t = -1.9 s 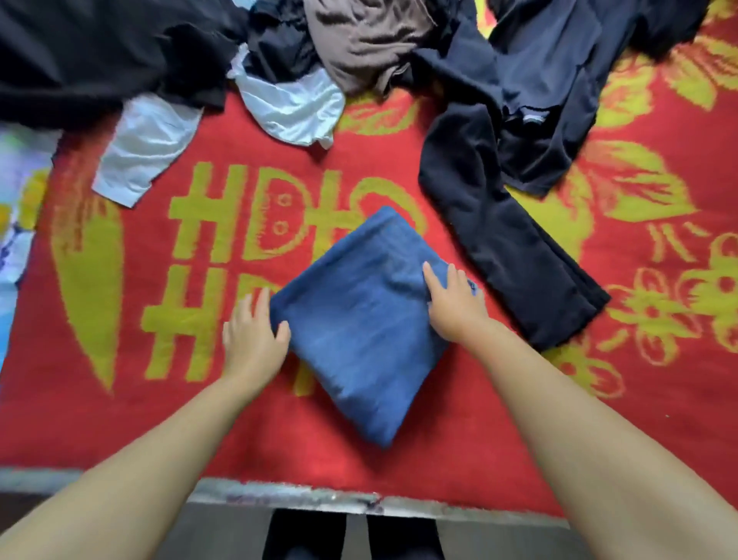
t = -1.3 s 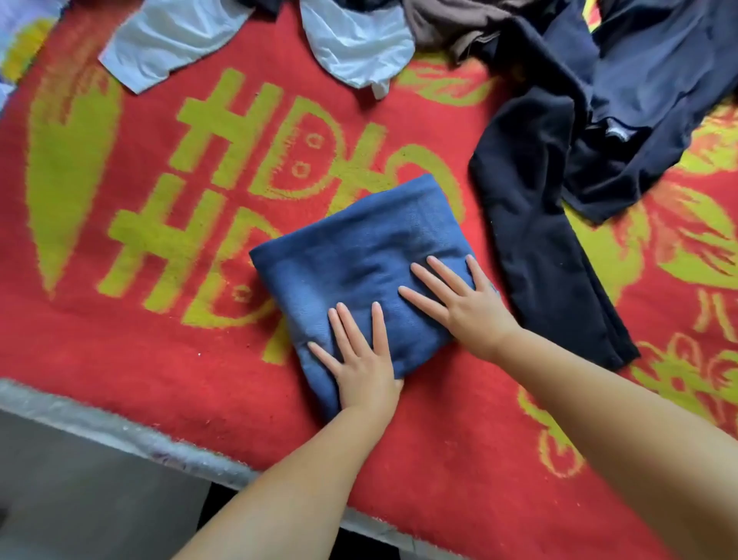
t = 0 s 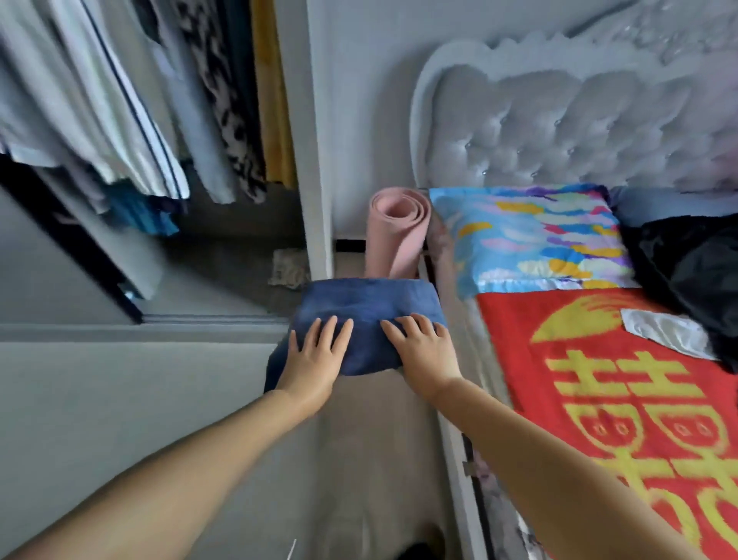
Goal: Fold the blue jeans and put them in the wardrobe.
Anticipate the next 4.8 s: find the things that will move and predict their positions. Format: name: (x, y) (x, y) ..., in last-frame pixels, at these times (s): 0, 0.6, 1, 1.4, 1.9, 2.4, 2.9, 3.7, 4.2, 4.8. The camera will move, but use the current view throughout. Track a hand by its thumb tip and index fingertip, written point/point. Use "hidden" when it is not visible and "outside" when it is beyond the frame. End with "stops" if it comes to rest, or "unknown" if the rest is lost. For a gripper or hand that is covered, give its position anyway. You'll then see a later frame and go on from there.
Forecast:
blue jeans: (363, 321) (209, 275) (208, 236) (263, 235) (295, 259) (282, 252) (277, 247) (292, 257) (293, 263) (276, 243)
left hand: (318, 372)/(340, 313) (179, 348)/(186, 301) (187, 271)/(193, 236) (250, 251)/(252, 222) (285, 285)/(291, 264) (275, 280)/(278, 260) (263, 280)/(268, 258) (286, 254)/(282, 244) (303, 259)/(302, 250) (277, 258)/(276, 248)
right hand: (401, 356)/(384, 317) (238, 300)/(227, 270) (236, 251)/(222, 231) (279, 246)/(273, 227) (305, 284)/(302, 265) (290, 274)/(294, 258) (286, 265)/(290, 250) (305, 238)/(314, 227) (316, 253)/(325, 245) (284, 260)/(289, 246)

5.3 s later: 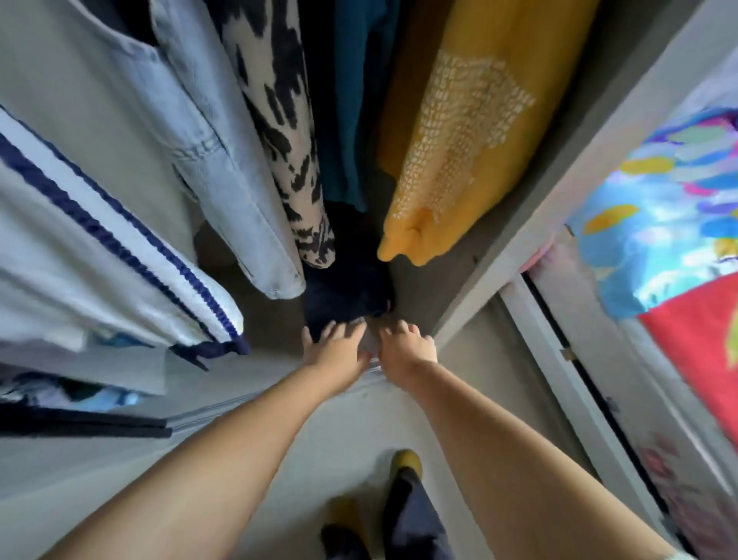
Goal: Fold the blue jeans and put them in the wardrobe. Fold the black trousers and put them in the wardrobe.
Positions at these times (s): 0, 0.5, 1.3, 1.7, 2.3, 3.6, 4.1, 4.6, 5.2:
left hand: (366, 346)/(362, 316) (558, 422)/(544, 381) outside outside outside outside outside outside outside
right hand: (388, 349)/(384, 326) (606, 462)/(594, 437) outside outside outside outside outside outside unknown

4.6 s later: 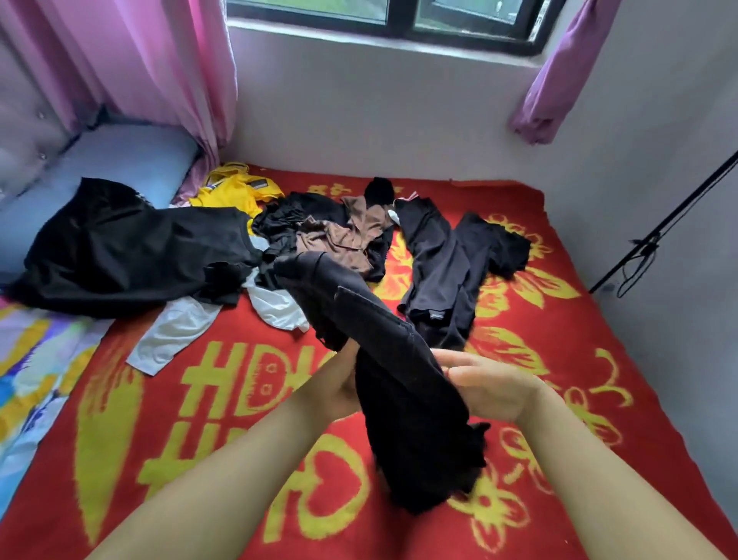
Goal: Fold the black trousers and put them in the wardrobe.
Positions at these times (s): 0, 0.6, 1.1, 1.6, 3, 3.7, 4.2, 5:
black trousers: (409, 387) (383, 339) (394, 411) (198, 305) (350, 414) (390, 453) (438, 474) (433, 456)
left hand: (371, 323)/(402, 347) (345, 294)/(313, 246) (374, 404)/(393, 302) outside (349, 462)/(348, 427) (388, 524)/(396, 485) (408, 509)/(398, 501) (341, 514)/(334, 487)
right hand: (428, 381)/(398, 363) (433, 253)/(434, 168) (428, 318)/(420, 328) (279, 149)/(242, 123) (428, 464)/(459, 462) (519, 503)/(524, 503) (548, 482)/(577, 471) (449, 512)/(433, 488)

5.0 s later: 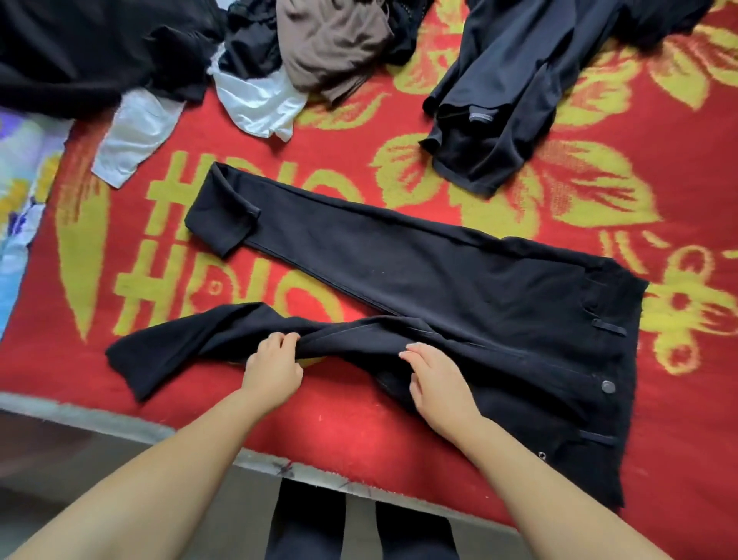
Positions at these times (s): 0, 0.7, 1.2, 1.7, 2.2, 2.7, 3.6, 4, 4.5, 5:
black trousers: (415, 318) (374, 305) (357, 317) (333, 301) (325, 311) (334, 332) (300, 318) (310, 333) (279, 332) (281, 335)
left hand: (293, 360)/(293, 333) (176, 369)/(154, 326) (133, 343)/(145, 342) (122, 307)/(114, 304) (122, 280)/(118, 273) (79, 334)/(63, 324) (94, 262)/(98, 262) (124, 320)/(113, 325) (93, 330)/(63, 330) (65, 332)/(65, 318)
right hand: (418, 381)/(406, 353) (284, 373)/(270, 342) (248, 375)/(256, 378) (263, 324)/(269, 309) (280, 348)/(287, 335) (252, 385)/(261, 391) (278, 322)/(283, 311) (251, 361)/(266, 350) (240, 346)/(240, 312) (292, 401)/(270, 361)

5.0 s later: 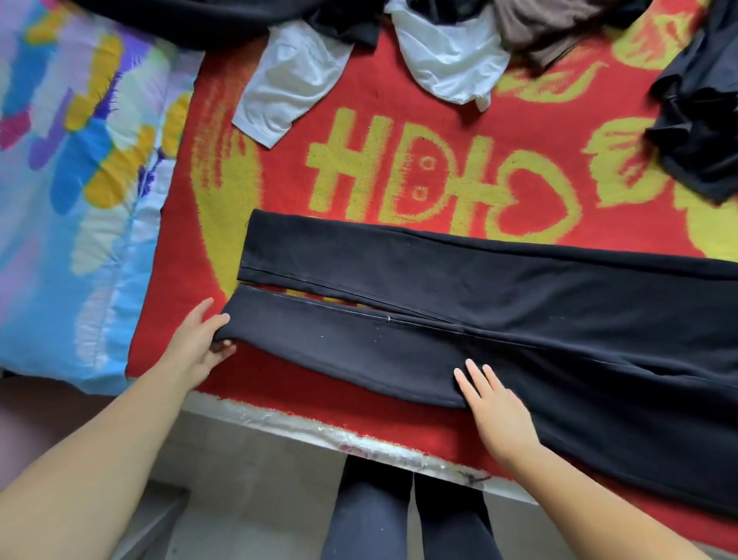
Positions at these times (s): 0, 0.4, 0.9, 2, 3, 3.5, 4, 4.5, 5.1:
black trousers: (519, 346) (494, 293) (548, 298) (630, 322) (586, 301) (623, 300) (581, 313) (558, 315) (647, 322)
left hand: (228, 316)/(224, 299) (243, 247)/(253, 244) (330, 253)/(318, 215) (614, 314)/(609, 307) (586, 319)/(597, 296) (564, 251)/(563, 219) (627, 386)/(640, 386) (687, 347)/(694, 307) (670, 264)/(670, 287)
right hand: (493, 411)/(458, 364) (529, 275)/(506, 274) (471, 285)/(479, 246) outside outside (712, 367)/(697, 333) (715, 396)/(695, 387) outside outside/(737, 271)

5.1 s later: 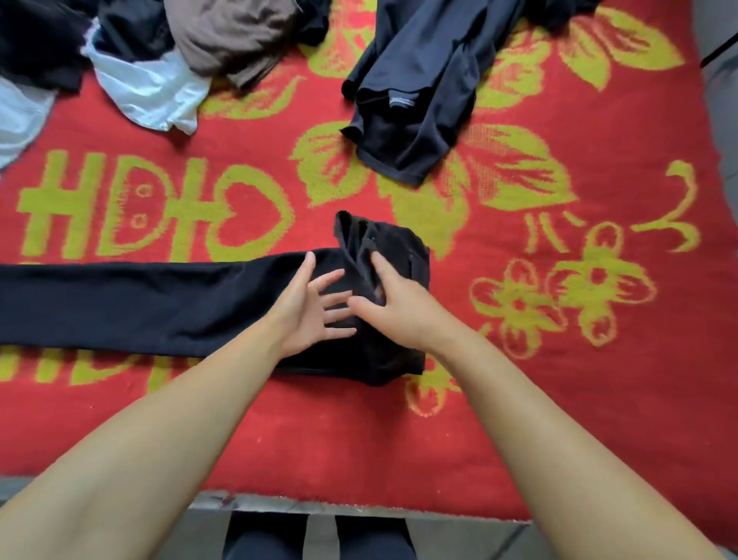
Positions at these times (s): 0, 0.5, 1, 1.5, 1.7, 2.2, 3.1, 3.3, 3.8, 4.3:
black trousers: (294, 312) (248, 312) (244, 310) (149, 299) (143, 309) (101, 300) (37, 291) (40, 289) outside outside
left hand: (318, 253)/(354, 273) (324, 321)/(313, 273) (287, 332)/(297, 316) (77, 276)/(124, 285) (102, 302)/(95, 275) (85, 305)/(117, 305) outside/(15, 298) outside/(19, 301) outside outside
right hand: (349, 301)/(367, 250) (365, 315)/(373, 274) (362, 302)/(370, 288) (94, 320)/(95, 284) (204, 288)/(214, 267) (70, 264)/(116, 250) (85, 351)/(0, 307) (84, 346)/(15, 303) outside outside

